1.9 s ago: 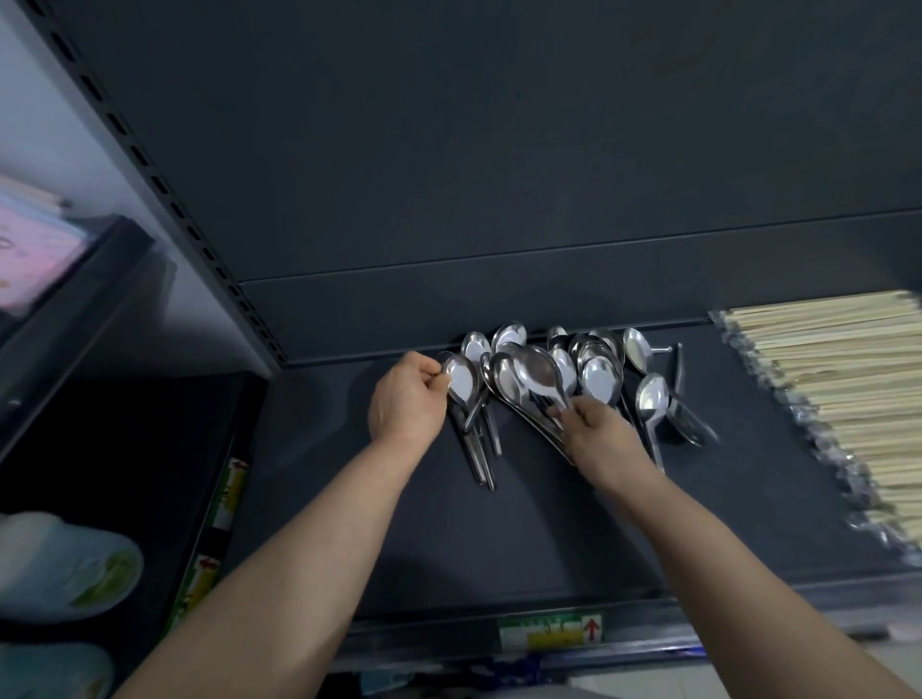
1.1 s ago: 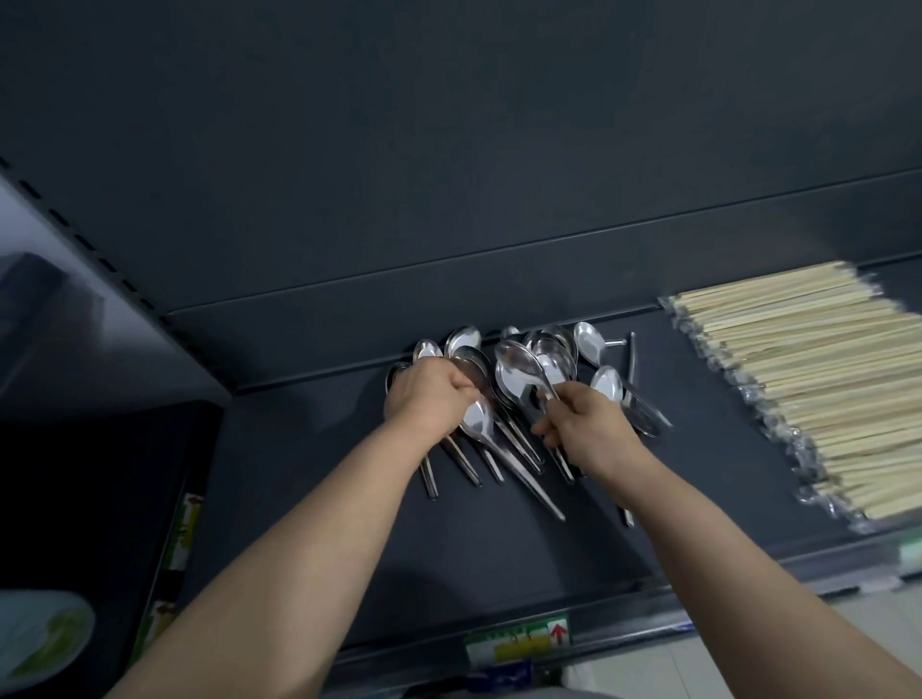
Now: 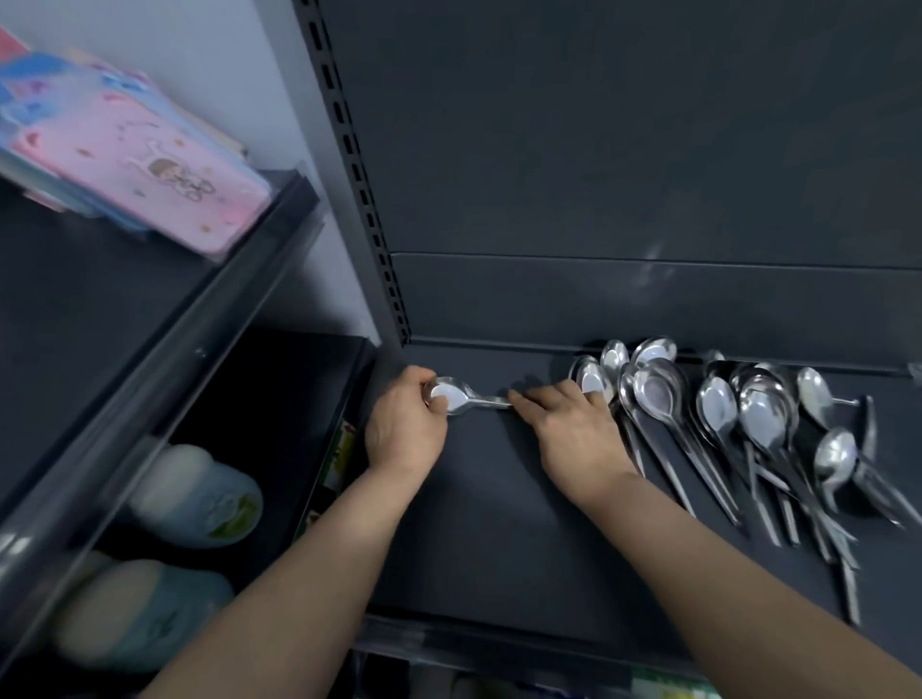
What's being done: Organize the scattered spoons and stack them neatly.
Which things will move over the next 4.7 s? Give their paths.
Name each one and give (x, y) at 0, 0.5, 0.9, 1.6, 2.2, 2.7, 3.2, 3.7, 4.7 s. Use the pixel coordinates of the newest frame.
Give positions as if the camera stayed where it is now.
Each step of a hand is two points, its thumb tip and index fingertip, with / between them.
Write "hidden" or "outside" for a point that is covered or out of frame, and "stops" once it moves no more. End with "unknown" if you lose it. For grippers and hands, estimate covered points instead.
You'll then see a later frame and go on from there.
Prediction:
steel spoon: (475, 401) (503, 404) stops
steel spoon: hidden hidden hidden (838, 478) (768, 457) (816, 440) (618, 420) (483, 412) (482, 413)
left hand: (439, 396)/(432, 378) (509, 391)/(510, 364) (697, 421)/(696, 408) (828, 401)/(819, 415) (767, 397)/(731, 374) (806, 358)/(795, 372) (581, 374)/(568, 369) (441, 395)/(431, 395) (595, 375)/(589, 391)
right hand: (546, 423)/(516, 388) (614, 453)/(594, 415) (796, 494)/(773, 455) (905, 465)/(882, 447) (906, 463)/(896, 453) (859, 433)/(837, 429) (628, 434)/(619, 452) (544, 426)/(519, 416) (692, 449)/(658, 409)

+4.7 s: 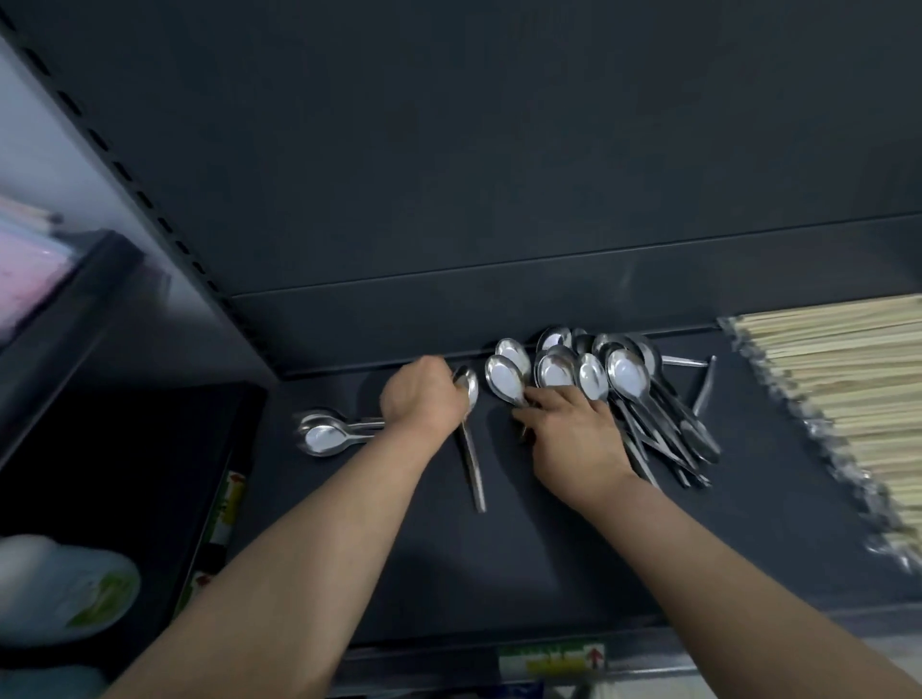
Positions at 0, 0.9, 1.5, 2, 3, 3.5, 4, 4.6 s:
steel spoon: (468, 429) (496, 410) (503, 413) (378, 438) (358, 447) stops
steel spoon: hidden hidden hidden hidden hidden (631, 408) (624, 418) (673, 408)
left hand: (450, 380)/(447, 395) (459, 345)/(459, 348) (459, 367)/(454, 373) (326, 428)/(320, 432) (458, 417)/(456, 408) (604, 365)/(583, 347) (582, 365)/(583, 375) (622, 349)/(606, 337)
right hand: (538, 431)/(510, 400) (588, 400)/(570, 380) (515, 404)/(495, 403) (415, 452)/(403, 436) (527, 450)/(522, 445) (681, 426)/(669, 415) (649, 390)/(639, 382) (718, 380)/(710, 388)

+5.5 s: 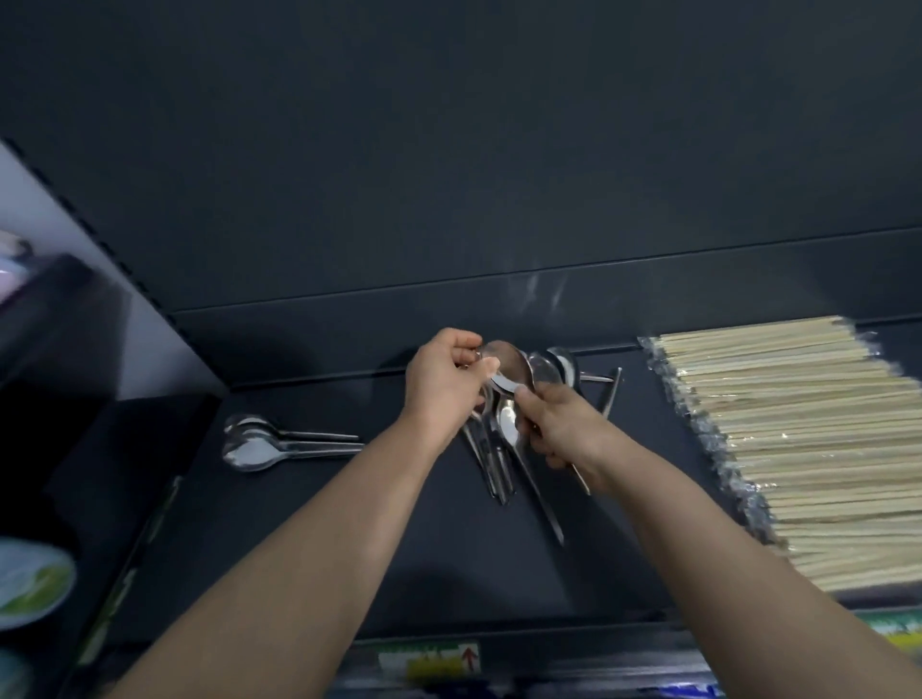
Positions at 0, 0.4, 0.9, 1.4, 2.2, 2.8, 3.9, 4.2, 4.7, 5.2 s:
steel spoon: (526, 401) (341, 454) (270, 472) (291, 468) stops
steel spoon: hidden hidden (527, 461) (527, 461) (535, 427) (485, 427) (401, 431) (321, 457) (255, 490) (294, 482)
left hand: (492, 356)/(486, 343) (302, 446)/(308, 443) (234, 465)/(232, 458) (308, 436)/(318, 429) (509, 374)/(509, 378) (475, 374)/(466, 384) (371, 399)/(374, 397) (295, 421)/(292, 422) (234, 473)/(225, 477) (296, 441)/(308, 433)
right hand: (517, 387)/(516, 413) (382, 461)/(368, 465) (332, 481)/(317, 470) (398, 481)/(379, 462) (530, 402)/(532, 393) (557, 397)/(553, 380) (387, 438)/(388, 446) (328, 464)/(329, 481) (295, 482)/(292, 465) (376, 496)/(356, 491)

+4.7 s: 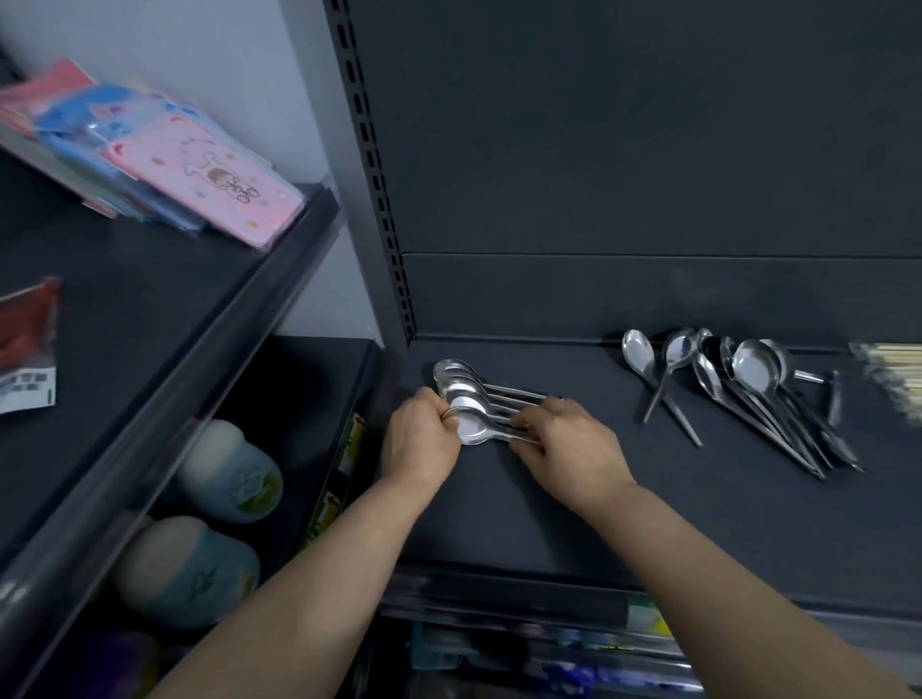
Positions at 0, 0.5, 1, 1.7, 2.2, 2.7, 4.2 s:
steel spoon: (494, 432) (535, 430) stops
steel spoon: (775, 399) (775, 399) (775, 399) (777, 402) (772, 393) (704, 378) (510, 444)
left hand: (451, 415)/(447, 417) (523, 393)/(532, 387) (717, 382)/(714, 373) (755, 346)/(738, 337) (742, 336)/(740, 338) (655, 345)/(667, 340) (675, 412)/(677, 409)
right hand: (522, 431)/(511, 416) (595, 457)/(580, 449) (804, 422)/(783, 412) (850, 408)/(819, 397) (836, 392)/(811, 382) (717, 392)/(701, 396) (754, 442)/(724, 431)

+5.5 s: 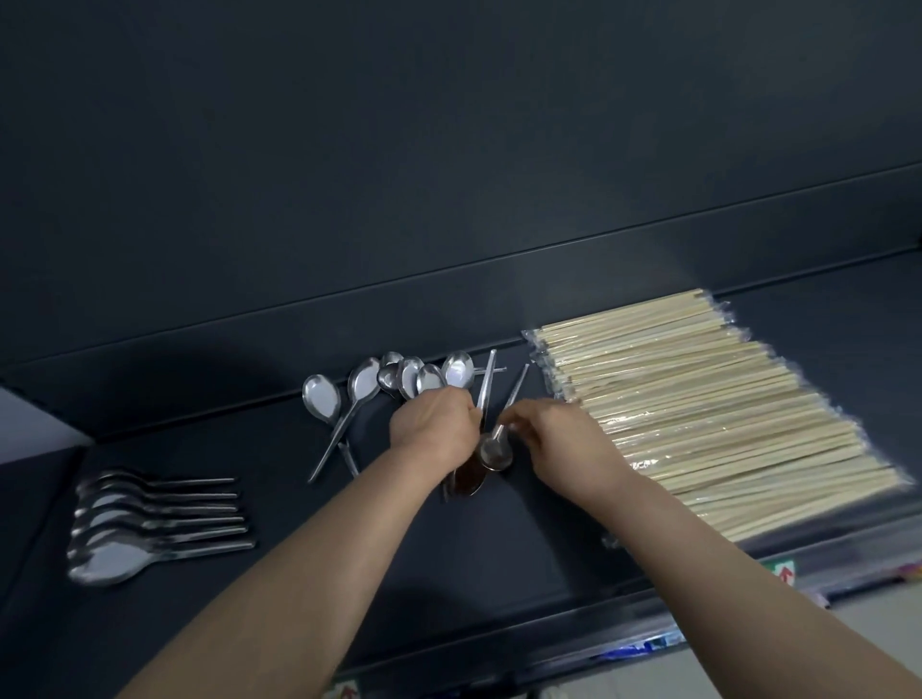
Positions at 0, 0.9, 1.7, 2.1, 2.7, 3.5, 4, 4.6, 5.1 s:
steel spoon: (506, 418) (454, 446) (517, 424) (527, 414) (540, 414) (408, 454) (189, 537) (150, 573) (190, 549)
left hand: (473, 401)/(466, 416) (394, 409)/(393, 400) (422, 372)/(432, 344) (428, 365)/(436, 372) (439, 359)/(431, 369) (362, 409)/(362, 393) (126, 527)/(129, 531) (99, 573)/(82, 549) (148, 541)/(130, 518)
right hand: (531, 436)/(498, 421) (458, 424)/(456, 417) (496, 418)/(493, 408) (509, 406)/(502, 387) (513, 410)/(515, 394) (382, 456)/(358, 428) (200, 548)/(204, 519) (205, 589)/(185, 563) (251, 555)/(228, 540)

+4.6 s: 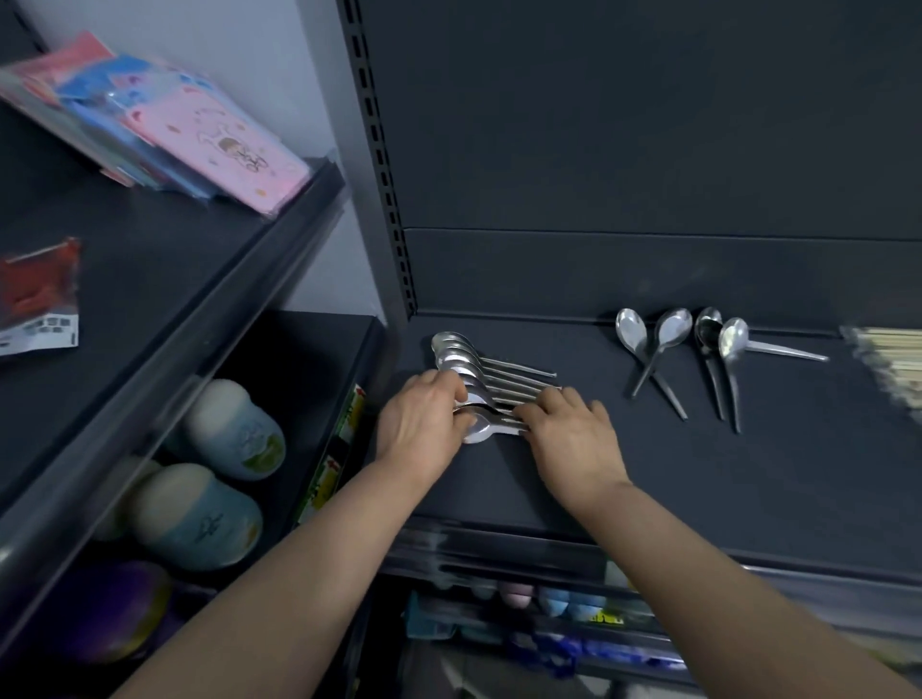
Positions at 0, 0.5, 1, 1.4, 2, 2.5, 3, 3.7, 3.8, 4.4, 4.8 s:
steel spoon: (498, 425) (530, 418) (506, 421) stops
steel spoon: (761, 346) (761, 346) (761, 346) (758, 350) (780, 363) (765, 351) (764, 375) (773, 372) (771, 367) (771, 383) (776, 377)
steel spoon: (732, 366) (732, 366) (732, 366) (732, 366) (746, 349) (747, 354) (769, 374) (779, 372) (777, 367) (776, 385) (780, 379)
steel spoon: (657, 352) (657, 352) (657, 352) (657, 352) (657, 352) (657, 352) (657, 352) (727, 366) (729, 383) (741, 383) (748, 379)
steel spoon: (645, 359) (645, 359) (645, 359) (645, 359) (645, 359) (645, 359) (645, 359) (645, 359) (645, 359) (634, 362) (671, 363)
left hand: (474, 409)/(460, 387) (514, 397)/(501, 375) (692, 370)/(686, 369) (733, 363)/(694, 351) (744, 349)/(741, 361) (740, 334)/(709, 319) (657, 362)/(636, 361) (767, 387)/(758, 385) (777, 394)/(764, 390) (636, 343)/(601, 329) (659, 330)/(659, 334)
right hand: (539, 454)/(527, 428) (579, 441)/(567, 421) (777, 389)/(753, 371) (784, 364)/(774, 333) (777, 381)/(775, 367) (787, 368)/(769, 359) (778, 386)/(758, 383) (761, 384)/(741, 381) (768, 380)/(749, 374) (763, 391)/(760, 394) (769, 365)/(762, 381)

